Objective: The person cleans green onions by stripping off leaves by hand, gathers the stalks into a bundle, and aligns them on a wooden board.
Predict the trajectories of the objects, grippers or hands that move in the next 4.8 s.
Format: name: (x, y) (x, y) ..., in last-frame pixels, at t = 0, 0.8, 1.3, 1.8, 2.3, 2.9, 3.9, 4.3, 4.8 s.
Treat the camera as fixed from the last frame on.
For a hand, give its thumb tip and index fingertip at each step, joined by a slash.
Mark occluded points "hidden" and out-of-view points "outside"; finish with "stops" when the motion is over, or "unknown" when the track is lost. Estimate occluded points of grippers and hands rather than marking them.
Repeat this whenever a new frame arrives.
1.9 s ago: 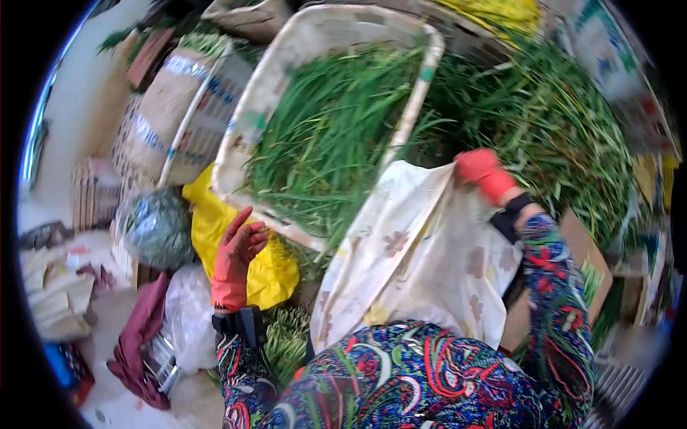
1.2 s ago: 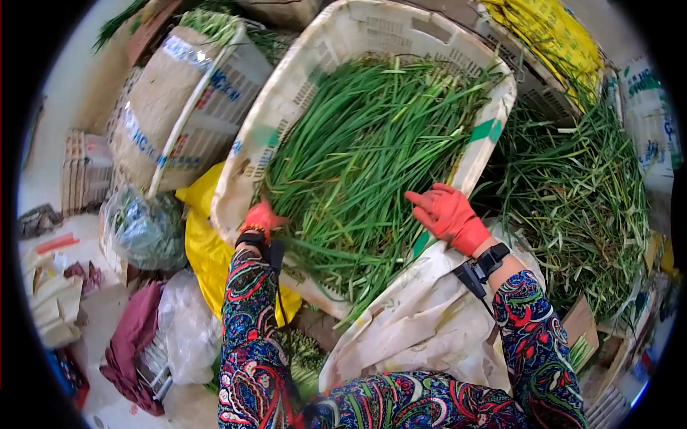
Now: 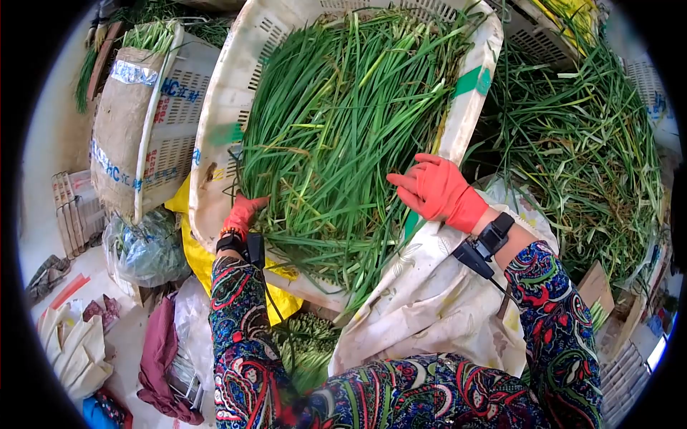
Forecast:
bunch of green onions: (306, 177) (338, 245) (451, 272) (435, 407) (445, 337) (516, 308) (493, 228) (524, 193) (586, 263)
left hand: (266, 197)/(252, 188) (368, 308)/(329, 258) (329, 279)/(321, 247) outside/(497, 404) (396, 348)/(423, 336) (519, 326)/(510, 277) (496, 218)/(494, 224) (559, 177)/(541, 147) (542, 337)/(560, 281)
right hand: (402, 192)/(396, 181) (346, 283)/(329, 281) (523, 295)/(473, 319) (512, 400)/(486, 392) (536, 322)/(518, 324) (547, 286)/(530, 264) (503, 220)/(494, 206) (551, 148)/(533, 141) (584, 261)/(578, 246)

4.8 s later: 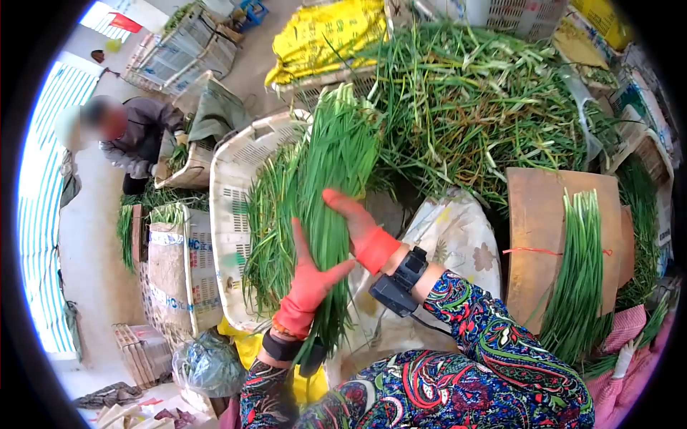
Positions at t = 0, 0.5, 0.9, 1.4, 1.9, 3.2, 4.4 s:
bunch of green onions: (331, 198) (312, 259) (337, 274) (340, 270) (333, 285) (347, 282) (352, 310)
left hand: (351, 262)/(307, 221) (300, 365)/(297, 347) (311, 352)/(308, 342) (323, 348)/(319, 334) (319, 347)/(315, 332) (305, 340)/(296, 314) (289, 350)/(297, 328)
right hand: (327, 199)/(317, 197) (425, 171)/(383, 175) (370, 181)/(362, 195) (500, 36)/(495, 27) (351, 259)/(330, 244) (363, 216)/(365, 205) (356, 274)/(354, 259)

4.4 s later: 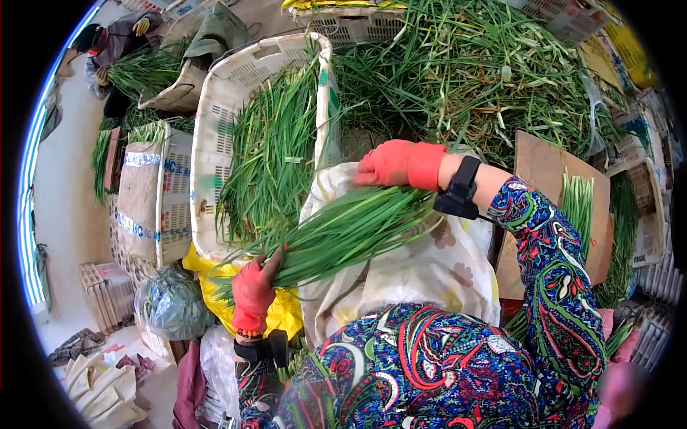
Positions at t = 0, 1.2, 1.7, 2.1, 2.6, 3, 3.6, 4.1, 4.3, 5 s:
bunch of green onions: (349, 231) (351, 209) (345, 205) (345, 208) (341, 214) (346, 208) (340, 205) (338, 203) (332, 213) (335, 198)
left hand: (267, 276)/(282, 246) (288, 271)/(278, 243) (291, 271)/(277, 243) (289, 272)/(277, 247) (292, 278)/(279, 253) (297, 280)/(281, 253) (297, 278)/(281, 250) (303, 279)/(288, 257) (301, 280)/(286, 258) (307, 288)/(298, 263)
right hand: (362, 187)/(359, 174) (440, 49)/(432, 52) (395, 111)/(385, 116) (398, 149)/(412, 140) (375, 160)/(394, 152) (392, 127)/(397, 130) (382, 120)/(374, 129) (435, 78)/(429, 63) (370, 177)/(373, 159) (461, 27)/(466, 15)

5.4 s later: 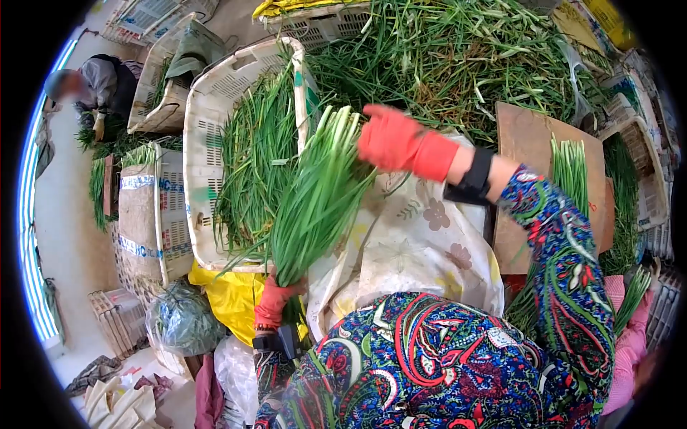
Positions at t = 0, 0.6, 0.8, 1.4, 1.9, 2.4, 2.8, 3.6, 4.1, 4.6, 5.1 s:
bunch of green onions: (319, 195) (320, 198) (316, 197) (325, 203) (327, 198) (328, 205) (330, 203) (330, 201) (321, 204) (319, 205) (308, 211)
left hand: (303, 288)/(297, 268) (303, 283)/(294, 266) (302, 281)/(294, 264) (297, 279)/(280, 257) (298, 278)/(281, 257) (296, 277)/(281, 258) (296, 278)/(279, 256) (293, 288)/(284, 266) (304, 294)/(304, 286) stops
right hand: (375, 129)/(380, 128) (361, 155)/(367, 145) (356, 160)/(354, 159) (350, 133)/(347, 113) (380, 73)/(381, 63) (370, 171)/(375, 159) (431, 41)/(431, 34) (344, 104)/(343, 105) (396, 164)/(406, 151) (384, 108)/(385, 108) (365, 184)/(364, 179)

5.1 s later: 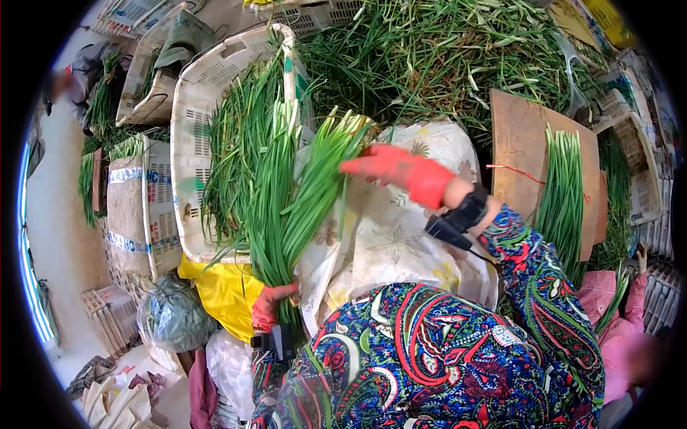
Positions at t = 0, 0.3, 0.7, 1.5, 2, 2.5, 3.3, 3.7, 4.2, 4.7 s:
right hand: (356, 168)/(355, 165) (353, 158)/(350, 171) (404, 42)/(386, 49) (375, 86)/(366, 94) (357, 154)/(361, 165) (389, 85)/(391, 81) (351, 167)/(363, 157) (363, 176)/(352, 170) (373, 108)/(376, 108) (361, 155)/(357, 148)

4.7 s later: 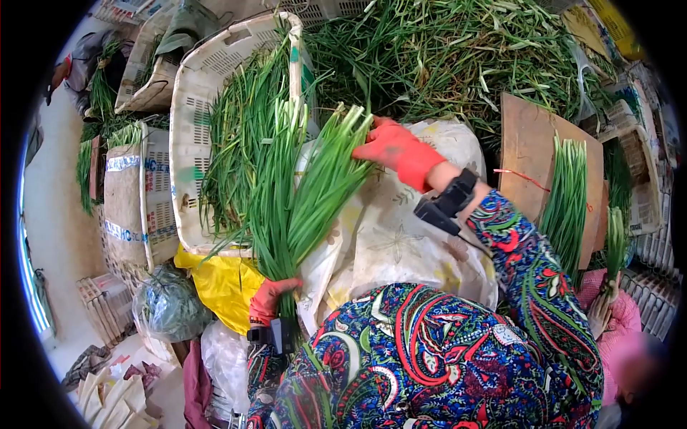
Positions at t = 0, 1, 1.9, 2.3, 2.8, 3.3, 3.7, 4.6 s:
bunch of green onions: (301, 193) (305, 191) (257, 139) (297, 82) (359, 197) (373, 203) (381, 227) (342, 235)
left hand: (294, 283)/(298, 282) (292, 286)/(299, 282) (190, 222)/(189, 200) (178, 196)/(172, 138) (300, 315)/(293, 264) (317, 231)/(317, 219) (344, 295)/(353, 253) (309, 261)/(324, 248)
right hand: (368, 153)/(365, 145) (437, 53)/(428, 48) (448, 94)/(451, 89) (309, 165)/(288, 186) (413, 127)/(380, 129) (396, 73)/(331, 86) (371, 75)/(350, 84) (339, 228)/(343, 202)

